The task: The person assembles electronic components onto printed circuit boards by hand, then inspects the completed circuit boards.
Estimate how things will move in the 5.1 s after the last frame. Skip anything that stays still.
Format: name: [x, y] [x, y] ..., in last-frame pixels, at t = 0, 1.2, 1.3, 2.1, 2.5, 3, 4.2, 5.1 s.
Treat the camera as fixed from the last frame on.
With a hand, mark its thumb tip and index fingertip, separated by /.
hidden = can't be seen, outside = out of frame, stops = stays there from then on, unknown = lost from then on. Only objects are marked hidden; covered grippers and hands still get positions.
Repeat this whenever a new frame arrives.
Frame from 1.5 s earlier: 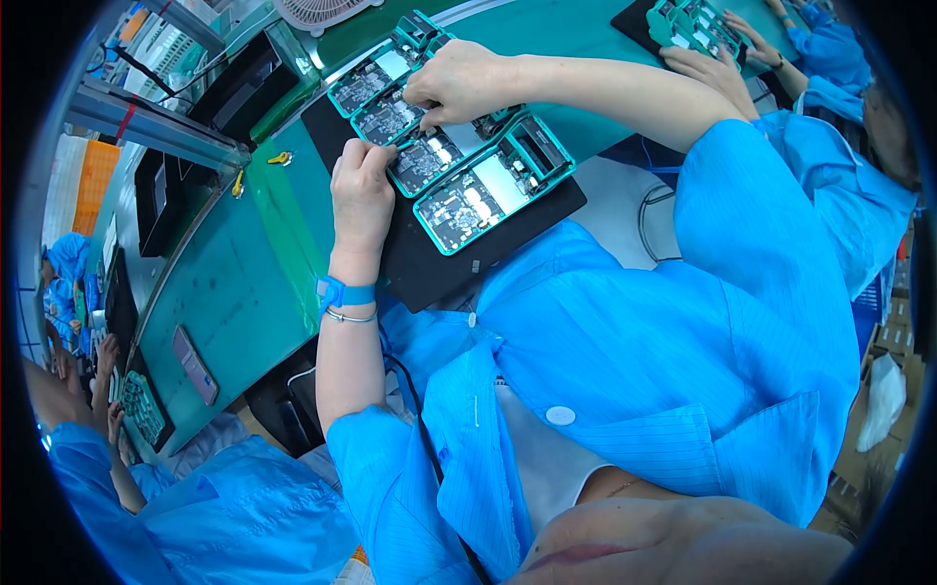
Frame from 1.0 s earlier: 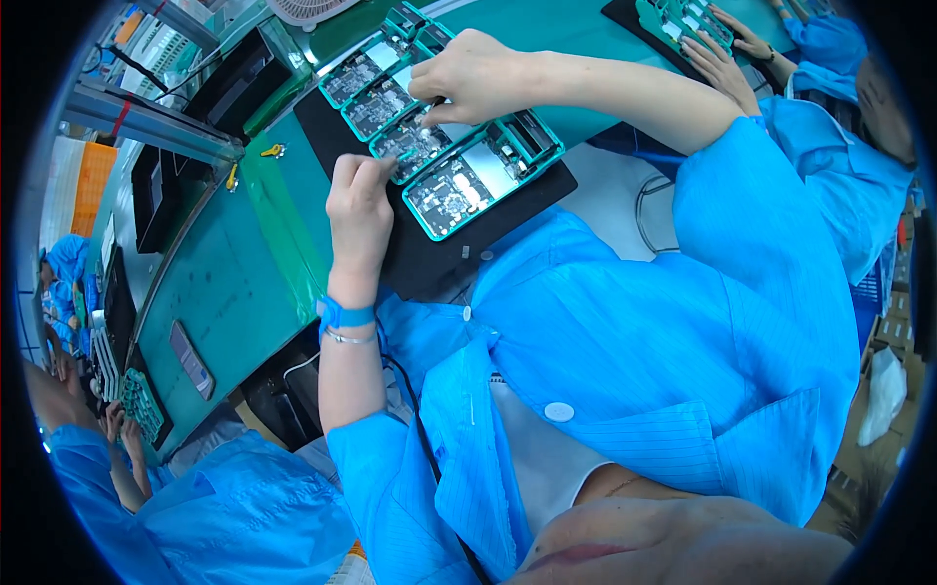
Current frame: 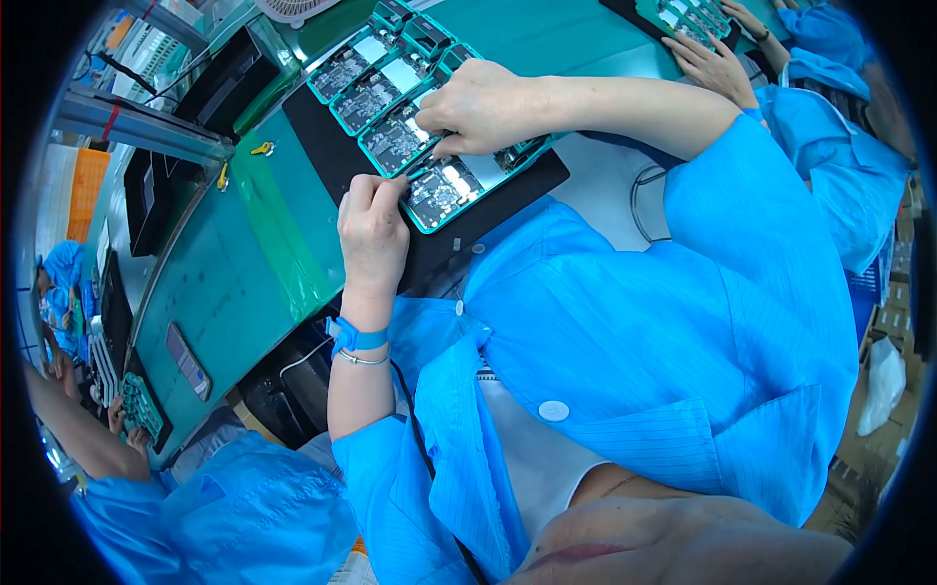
black tray of teal circuit board housings: [425, 143] [425, 143] [425, 143] [568, 42] [626, 24] [672, 22] stops
black tweezers: [423, 155] [479, 86] [503, 69] hidden hidden hidden [227, 198] [211, 202]
small teal plastic pick: hidden [385, 173] [365, 168] [501, 88] [518, 67] hidden hidden hidden
left hand: [392, 199]/[404, 183] [381, 191]/[384, 177] [359, 192]/[357, 175] [507, 107]/[488, 95] [533, 96]/[516, 62] [343, 268]/[297, 239] [277, 203]/[239, 189] [270, 208]/[233, 191]
right hand: [441, 152]/[448, 128] [480, 108]/[494, 83] [495, 93]/[515, 71] [711, 101]/[707, 90] [695, 9]/outside [264, 208]/[270, 189] [223, 205]/[234, 185] [220, 201]/[218, 192]

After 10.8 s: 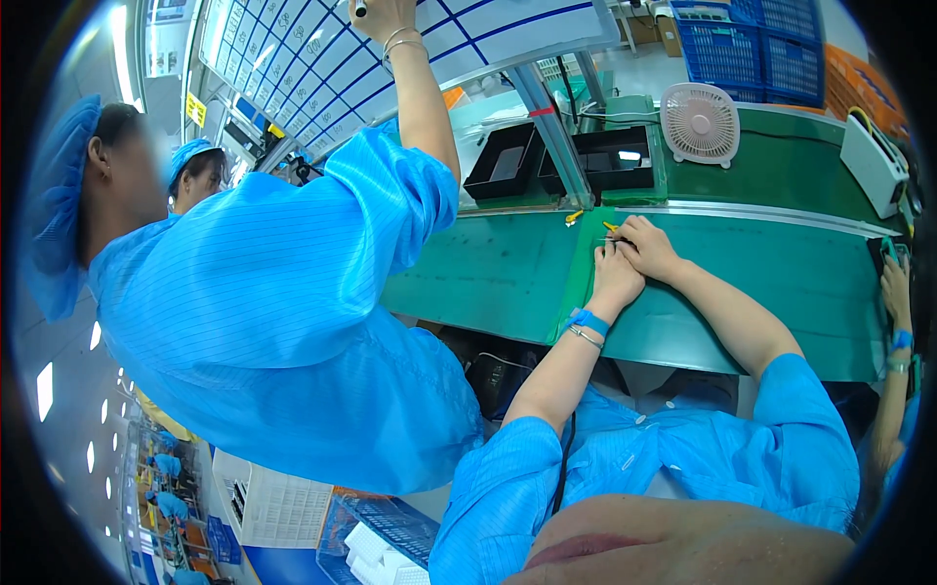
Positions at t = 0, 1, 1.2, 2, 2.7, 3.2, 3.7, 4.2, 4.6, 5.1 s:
black tray of teal circuit board housings: [372, 250] [372, 250] [372, 250] [372, 250] [372, 250] [372, 250] [372, 250] [478, 285] [514, 302] [638, 309]
teal housing with circuit board: hidden hidden hidden hidden [484, 303] [484, 303] [484, 303] [452, 319] [511, 338] [634, 353]
black tweezers: [619, 240] [619, 239] [619, 239] [620, 241] [618, 228] [626, 215] [611, 232] [544, 256] [568, 247] [708, 263]
small teal plastic pick: hidden hidden hidden hidden hidden [630, 256] [463, 299] [464, 348] [465, 379] [558, 374]
left hand: [637, 262]/[631, 245] [637, 263]/[632, 247] [637, 264]/[632, 246] [638, 265]/[634, 245] [629, 259]/[625, 247] [626, 258]/[624, 255] [476, 292]/[470, 288] [417, 320]/[419, 317] [475, 363]/[469, 362] [590, 372]/[574, 357]
right hand: [621, 246]/[617, 237] [622, 245]/[617, 237] [622, 245]/[619, 237] [624, 247]/[620, 239] [621, 232]/[624, 227] [619, 226]/[621, 223] [597, 241]/[598, 256] [530, 265]/[535, 272] [556, 261]/[563, 263] [691, 271]/[696, 271]

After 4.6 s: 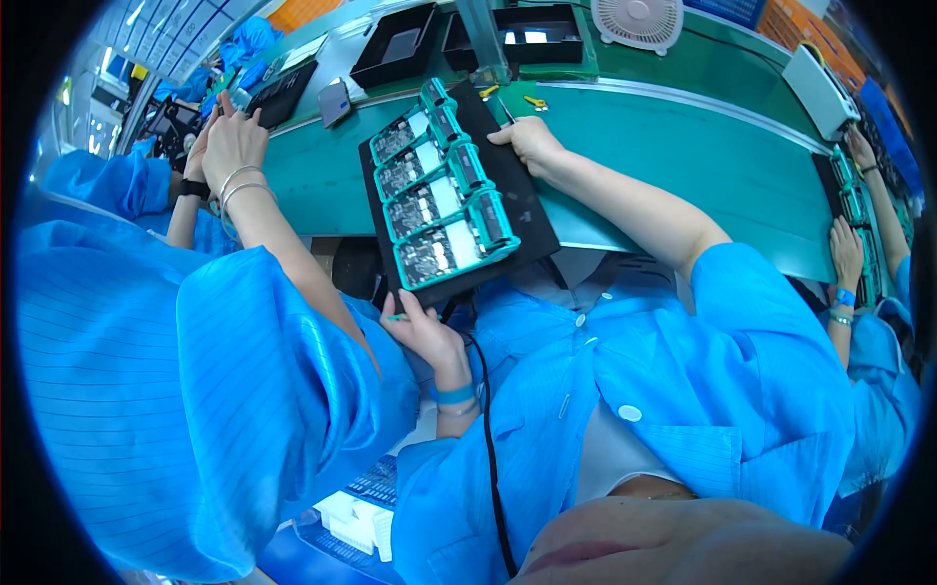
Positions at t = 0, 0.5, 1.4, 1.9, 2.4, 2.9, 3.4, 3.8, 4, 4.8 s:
black tray of teal circuit board housings: [454, 193] [611, 193] [678, 172] stops
teal housing with circuit board: [454, 247] [632, 246] [742, 214] [741, 213] [735, 211] [732, 211] [728, 212] [720, 202] [714, 195] [714, 195]
black tweezers: [508, 114] [698, 135] [793, 222] [795, 217] [793, 216] [792, 215] [789, 222] [770, 230] [775, 201] [723, 159]
small teal plastic pick: [398, 317] [532, 287] [665, 208] [671, 197] [669, 195] [668, 195] [667, 196] [667, 188] [660, 155] hidden
left hand: [406, 293]/[397, 292] [575, 278]/[547, 259] [681, 215]/[683, 189] [687, 203]/[690, 188] [685, 201]/[686, 189] [685, 201]/[685, 189] [683, 205]/[686, 191] [678, 211]/[681, 171] [660, 165]/[664, 139] [669, 162]/[686, 152]
right hand: [493, 134]/[504, 136] [678, 143]/[684, 143] [775, 213]/[772, 229] [778, 209]/[773, 223] [777, 208]/[771, 223] [778, 207]/[771, 223] [772, 215]/[767, 230] [753, 229]/[754, 227] [778, 203]/[767, 201] [734, 166]/[738, 157]

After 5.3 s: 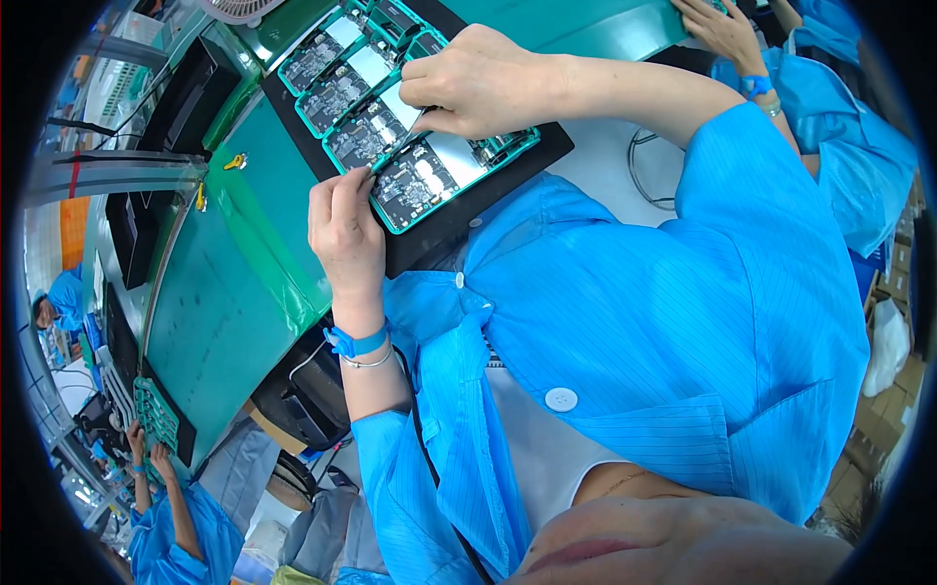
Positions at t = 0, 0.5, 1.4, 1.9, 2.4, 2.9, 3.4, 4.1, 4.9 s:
black tweezers: [401, 143] [395, 157] [391, 163] [391, 162] [364, 103] [340, 113] stops
left hand: [365, 187]/[368, 170] [363, 198]/[371, 179] [362, 203]/[371, 185] [362, 201]/[372, 186] [317, 165]/[317, 158] [313, 144]/[314, 139] [318, 149]/[322, 143] [318, 152]/[325, 143] unknown
right hand: [424, 126]/[428, 100] [418, 142]/[418, 117] [409, 146]/[398, 126] [409, 146]/[399, 128] [381, 105]/[387, 79] [352, 95]/[361, 72] [357, 99]/[360, 78] stops

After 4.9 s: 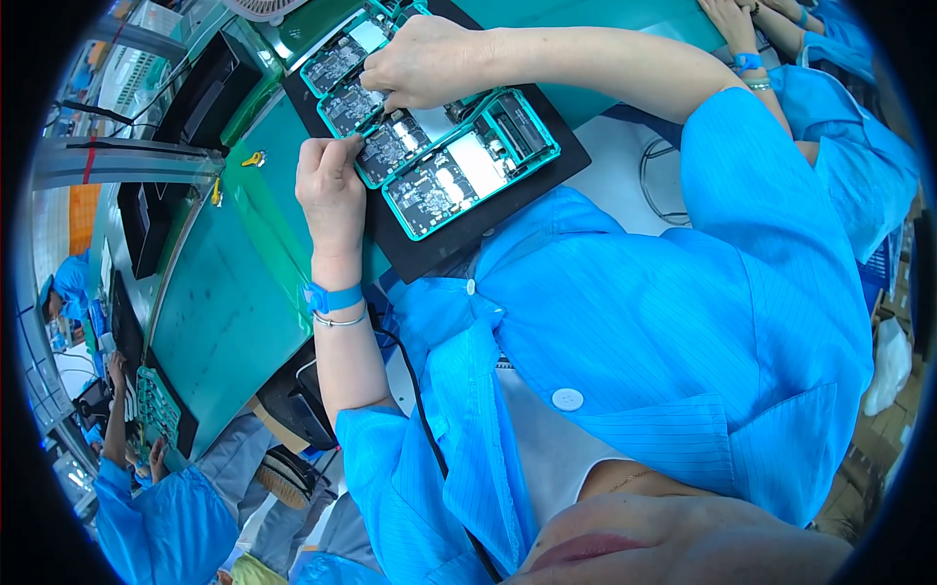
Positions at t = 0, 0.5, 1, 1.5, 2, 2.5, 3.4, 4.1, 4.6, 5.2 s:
black tweezers: [373, 118] [373, 116] [372, 114] [345, 57] [329, 60] [324, 73] [329, 70] [301, 23] stops
right hand: [391, 102]/[389, 82] [392, 100]/[390, 82] [390, 102]/[394, 85] [361, 56]/[370, 36] [339, 45]/[343, 30] [338, 59]/[345, 37] [344, 56]/[347, 40] [320, 10]/outside stops

